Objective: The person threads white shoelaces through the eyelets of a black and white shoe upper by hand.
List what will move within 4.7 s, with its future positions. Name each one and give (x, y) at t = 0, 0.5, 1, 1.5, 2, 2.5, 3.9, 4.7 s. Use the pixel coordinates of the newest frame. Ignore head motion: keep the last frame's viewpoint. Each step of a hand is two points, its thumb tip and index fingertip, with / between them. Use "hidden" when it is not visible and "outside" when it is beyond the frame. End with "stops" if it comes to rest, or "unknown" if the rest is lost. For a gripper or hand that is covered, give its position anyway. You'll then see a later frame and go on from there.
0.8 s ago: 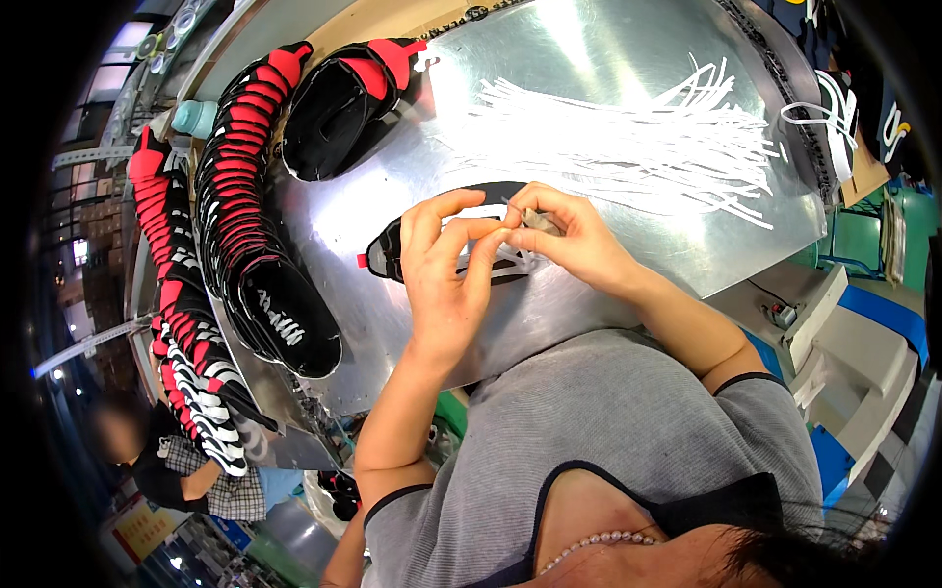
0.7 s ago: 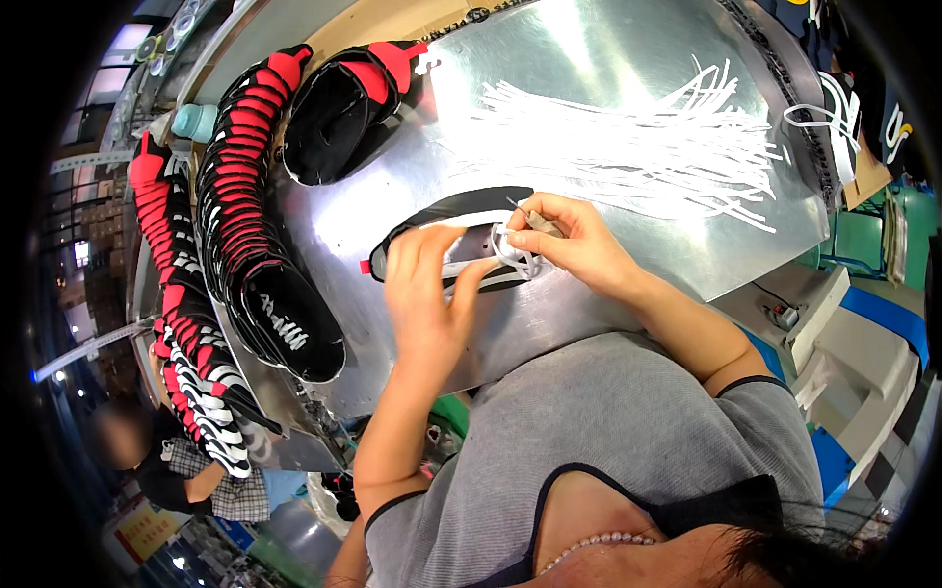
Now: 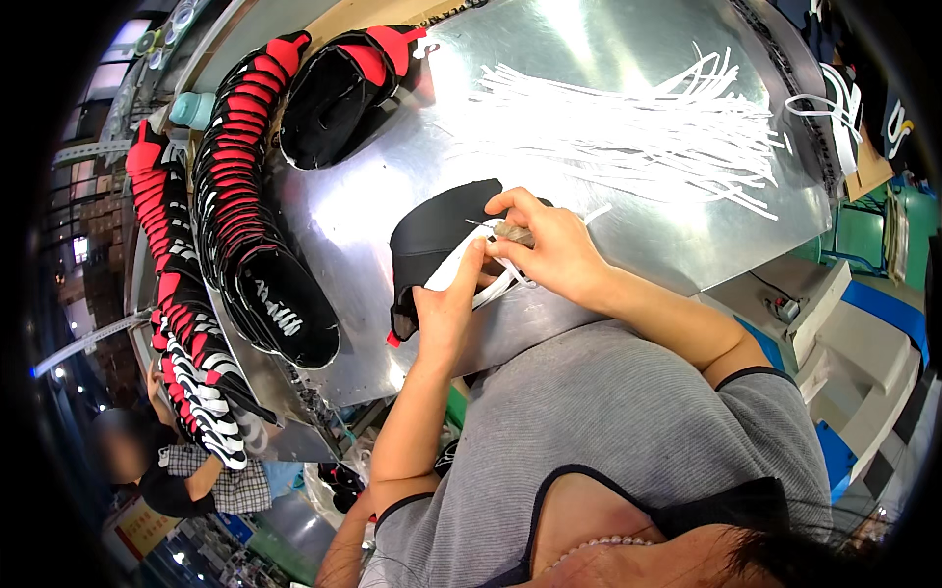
black and white shoe upper: (459, 253) (461, 256) (457, 241) (478, 256) (464, 245) (474, 239) (471, 267) (468, 264)
white shoelace: (508, 270) (517, 268) (507, 248) (507, 248) (501, 247) (505, 244) (512, 259) (505, 256)
small lacing awl: (509, 232) hidden hidden hidden hidden hidden (500, 208) (505, 204)
left hand: (481, 243)/(483, 237) (488, 254)/(488, 249) (478, 244)/(487, 243) (389, 293)/(386, 290) (490, 281)/(478, 279) (496, 268)/(465, 254) (512, 297)/(489, 285) (480, 286)/(473, 285)
right hand: (491, 246)/(497, 213) (518, 240)/(524, 236) (498, 197)/(495, 190) (480, 187)/(478, 181) (509, 195)/(500, 180) (529, 273)/(529, 255) (486, 215)/(474, 196) (483, 218)/(474, 198)

